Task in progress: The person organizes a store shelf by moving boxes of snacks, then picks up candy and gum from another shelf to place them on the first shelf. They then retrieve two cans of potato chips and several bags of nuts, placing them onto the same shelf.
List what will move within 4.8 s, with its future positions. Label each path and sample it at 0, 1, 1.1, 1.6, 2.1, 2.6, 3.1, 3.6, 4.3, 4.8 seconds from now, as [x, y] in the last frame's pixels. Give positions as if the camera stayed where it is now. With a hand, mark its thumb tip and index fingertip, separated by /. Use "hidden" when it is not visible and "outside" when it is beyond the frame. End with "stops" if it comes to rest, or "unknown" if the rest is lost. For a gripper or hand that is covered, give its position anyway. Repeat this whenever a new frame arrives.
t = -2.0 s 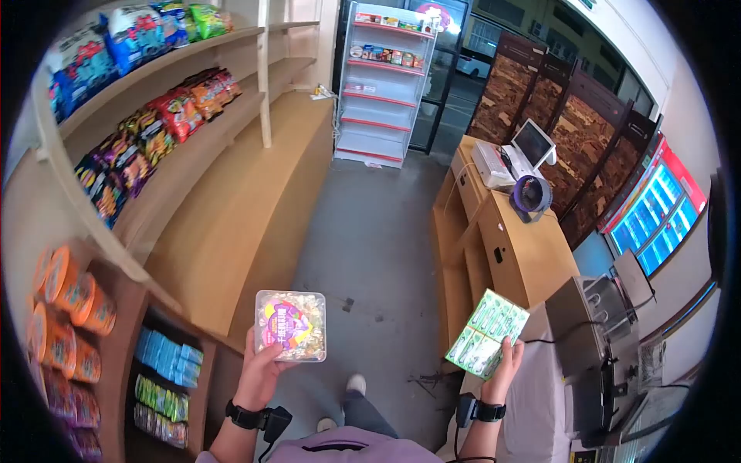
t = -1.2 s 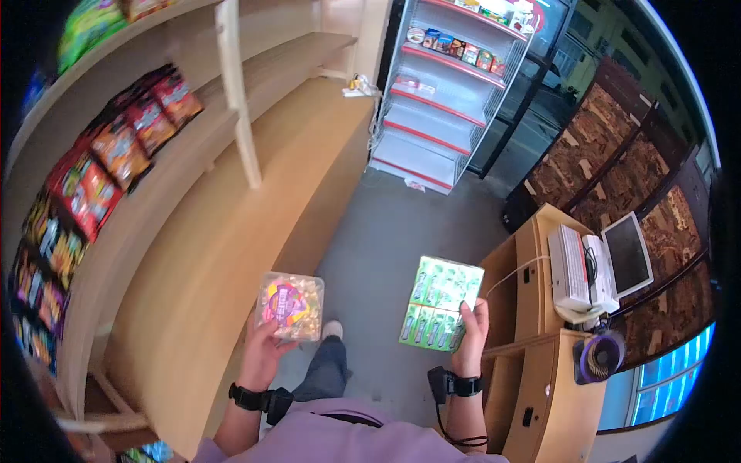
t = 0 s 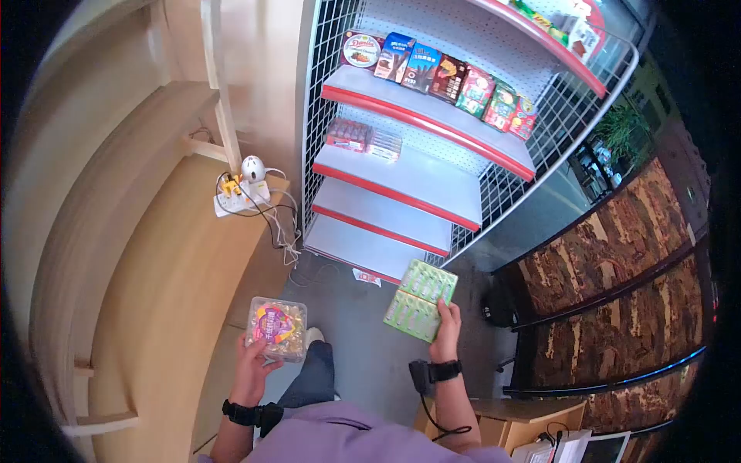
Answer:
green gum multipack: [420, 300] [343, 158] [340, 156] [343, 156] [343, 156] [343, 156] [343, 156] [343, 156] [348, 149] [349, 144]
clear candy box with purple label: [277, 329] [306, 227] [310, 223] [324, 217] [314, 245] [304, 246] [314, 239] [340, 206] [387, 168] [385, 163]
left hand: [263, 343]/[258, 331] [305, 232]/[287, 240] [307, 227]/[291, 237] [320, 220]/[302, 229] [314, 250]/[291, 257] [299, 249]/[282, 257] [310, 243]/[292, 248] [334, 204]/[322, 209] [354, 183]/[357, 164] [352, 190]/[349, 171]
right hand: [442, 302]/[440, 305] [350, 152]/[348, 145] [350, 160]/[347, 150] [350, 146]/[350, 137] [349, 143]/[353, 134] [378, 156]/[381, 141] [382, 154]/[382, 143] [355, 206]/[352, 201] [395, 167]/[404, 168] [393, 168]/[402, 151]

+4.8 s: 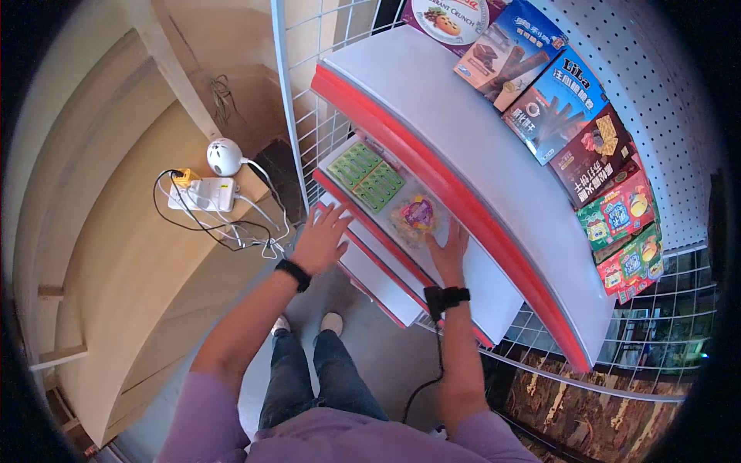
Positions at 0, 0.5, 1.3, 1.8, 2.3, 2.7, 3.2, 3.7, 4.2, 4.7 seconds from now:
left hand: [343, 245]/[352, 216] [270, 353]/[264, 338] [280, 371]/[277, 353] [190, 454]/[184, 445] outside outside outside unknown
right hand: [425, 233]/[454, 210] [407, 245]/[435, 226] [398, 265]/[421, 237] [199, 353]/[187, 347] [148, 456]/[149, 457] outside outside unknown

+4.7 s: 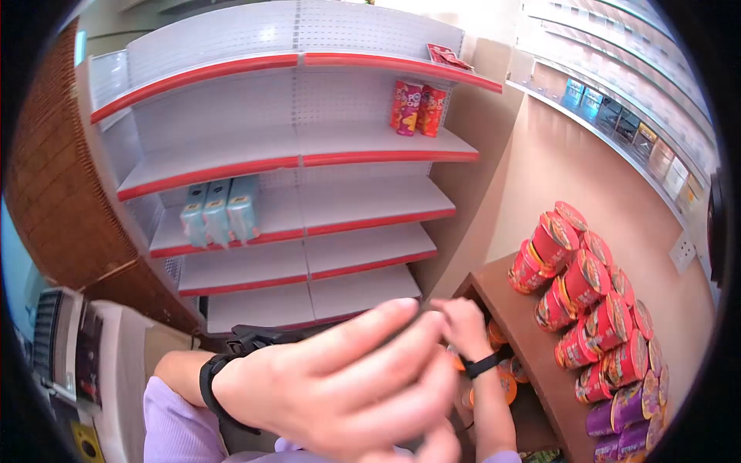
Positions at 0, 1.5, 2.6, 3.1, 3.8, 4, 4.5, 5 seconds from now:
purple potato chip can: [409, 110] [409, 110] [406, 115] [410, 119] [543, 237] [585, 424] hidden hidden
red potato chip can: [433, 112] [433, 112] [431, 115] [453, 129] [578, 365] hidden hidden hidden
left hand: [426, 389]/[424, 393] [381, 124]/[381, 115] [419, 96]/[412, 90] [406, 122]/[416, 89] [537, 230]/[579, 195] [580, 435]/[646, 409] unknown
right hand: [442, 313]/[437, 305] [452, 43]/[456, 36] [431, 102]/[437, 96] [441, 139]/[460, 117] [566, 347]/[614, 363] unknown

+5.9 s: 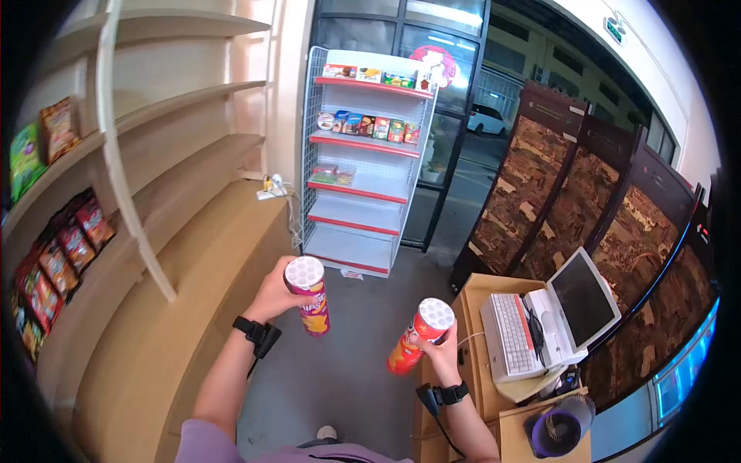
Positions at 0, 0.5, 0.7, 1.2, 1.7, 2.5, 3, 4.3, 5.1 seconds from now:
purple potato chip can: [309, 296] [345, 215] [339, 192] [338, 175] [332, 189] [348, 187] [392, 182] hidden hidden
red potato chip can: [419, 337] [407, 238] [396, 210] [385, 184] [394, 172] [393, 167] [393, 167] hidden hidden
left hand: [317, 299]/[303, 264] [348, 215]/[338, 196] [342, 193]/[332, 179] [341, 176]/[334, 168] [340, 191]/[328, 187] [354, 190]/[343, 184] [355, 194]/[347, 188] [316, 183]/[308, 181] [357, 392]/[354, 402]
right hand: [413, 337]/[435, 315] [403, 238]/[416, 231] [392, 209]/[403, 204] [385, 183]/[393, 180] [393, 167]/[399, 161] [373, 192]/[372, 187] [388, 182]/[396, 179] [339, 211]/[330, 211] [258, 355]/[257, 357]

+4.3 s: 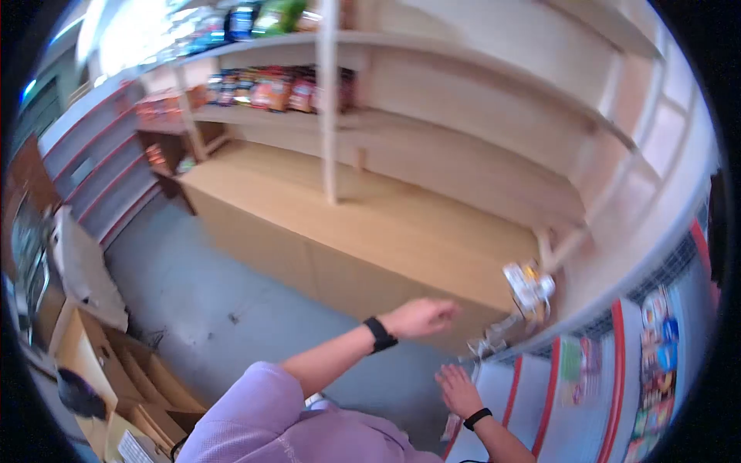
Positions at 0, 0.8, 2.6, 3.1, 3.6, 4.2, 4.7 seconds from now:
red potato chip can: hidden [119, 108] [119, 108] [119, 108] [119, 110] [105, 120] [101, 141]
left hand: [446, 325]/[455, 310] [165, 310]/[165, 307] unknown
right hand: [446, 393]/[443, 374] [252, 269]/[251, 268] unknown

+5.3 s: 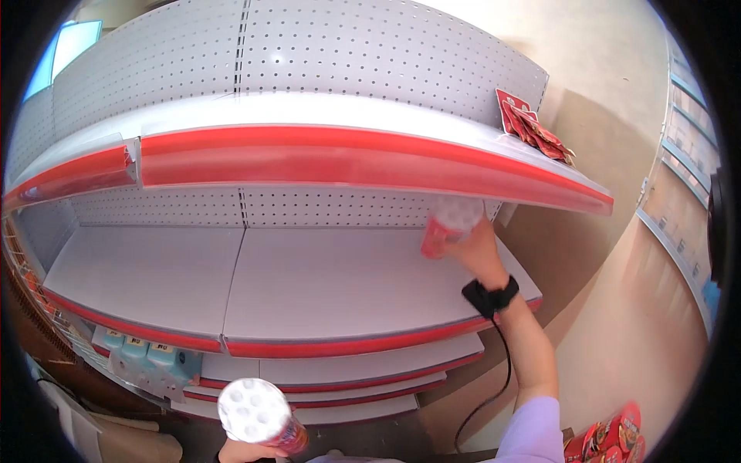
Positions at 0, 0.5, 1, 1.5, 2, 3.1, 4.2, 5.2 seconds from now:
red potato chip can: [264, 419] [307, 449] [259, 438] outside hidden hidden hidden hidden
red potato chip can: [449, 227] [350, 393] [379, 452] hidden hidden hidden hidden hidden
left hand: [284, 454]/[283, 411] [308, 414]/[310, 383] [297, 450]/[310, 423] outside unknown
right hand: [432, 241]/[450, 199] [348, 447]/[349, 360] outside/[389, 439] unknown

